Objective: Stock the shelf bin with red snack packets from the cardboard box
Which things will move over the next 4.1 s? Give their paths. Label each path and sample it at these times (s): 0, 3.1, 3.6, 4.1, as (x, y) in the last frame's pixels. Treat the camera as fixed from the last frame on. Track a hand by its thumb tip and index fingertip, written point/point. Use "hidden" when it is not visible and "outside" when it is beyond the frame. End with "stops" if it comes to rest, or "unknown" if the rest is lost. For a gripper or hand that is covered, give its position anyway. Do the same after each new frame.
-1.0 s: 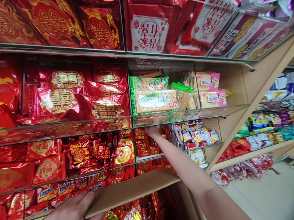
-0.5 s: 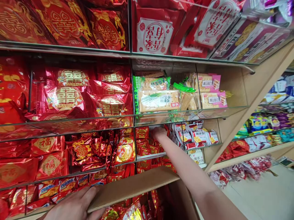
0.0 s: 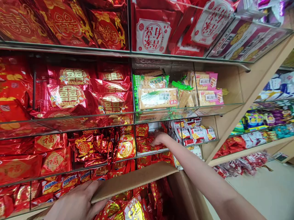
right hand: (152, 146)/(154, 132) (150, 129)/(150, 126) (154, 135)/(157, 132) unknown

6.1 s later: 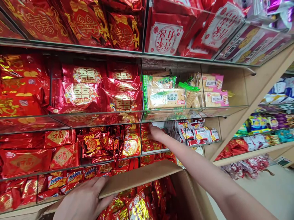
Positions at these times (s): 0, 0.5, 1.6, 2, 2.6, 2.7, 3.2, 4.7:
red and gold snack packet: hidden hidden hidden hidden hidden hidden (138, 215) outside
left hand: (109, 192)/(105, 187) (109, 191)/(104, 188) (113, 192)/(107, 185) (112, 191)/(106, 187) (114, 195)/(105, 191) (114, 196)/(106, 191) outside outside
right hand: (149, 136)/(148, 128) (148, 135)/(148, 133) (151, 138)/(153, 132) (149, 141)/(154, 139) (154, 136)/(159, 135) (156, 138)/(156, 137) outside/(143, 196) outside/(141, 214)

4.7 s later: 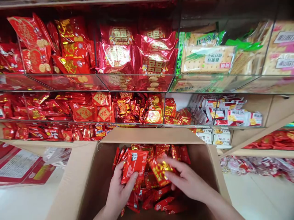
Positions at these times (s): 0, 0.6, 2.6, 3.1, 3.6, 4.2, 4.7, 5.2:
red and gold snack packet: (161, 169) (156, 171) (170, 113) (166, 112) (168, 112) stops
small stack of red snack packets: (135, 166) (136, 170) (169, 109) (165, 107) (168, 107) stops
bunch of red and gold snack packets: hidden hidden hidden hidden hidden hidden (141, 163) (143, 168)
left hand: (133, 171)/(128, 162) (138, 174)/(136, 160) unknown
right hand: (165, 172)/(158, 158) (166, 170)/(161, 165) (174, 113)/(174, 106) (164, 114)/(169, 101) (163, 113)/(173, 99) (160, 176)/(152, 172) (163, 157)/(147, 148) (152, 164)/(149, 154)

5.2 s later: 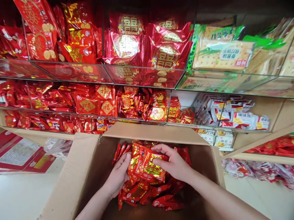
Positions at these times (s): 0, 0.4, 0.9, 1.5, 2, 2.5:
bunch of red and gold snack packets: (145, 164) (143, 167) (139, 168) (137, 161) (135, 159) (130, 156)
red and gold snack packet: hidden hidden hidden (163, 169) (152, 170) (152, 159)
left hand: (133, 156)/(135, 155) (141, 168)/(137, 158) (135, 158)/(134, 155) (134, 159)/(130, 149) (138, 165)/(128, 153) (137, 160)/(126, 150)
right hand: (154, 160)/(151, 150) (161, 173)/(154, 159) (163, 167)/(150, 165) (170, 165)/(161, 162) (156, 168)/(151, 155) (161, 168)/(159, 156)

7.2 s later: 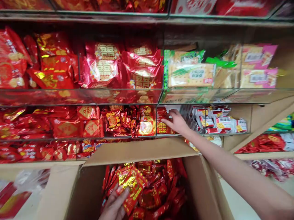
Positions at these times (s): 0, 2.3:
left hand: (129, 192)/(124, 181) (129, 190)/(127, 188)

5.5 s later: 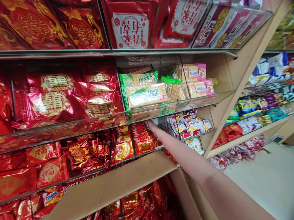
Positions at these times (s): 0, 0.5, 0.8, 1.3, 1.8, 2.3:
bunch of red and gold snack packets: (143, 136) (143, 140) (143, 141) (141, 144) stops
right hand: (144, 117)/(141, 118) (134, 141)/(134, 133) (137, 133)/(137, 129) outside outside outside

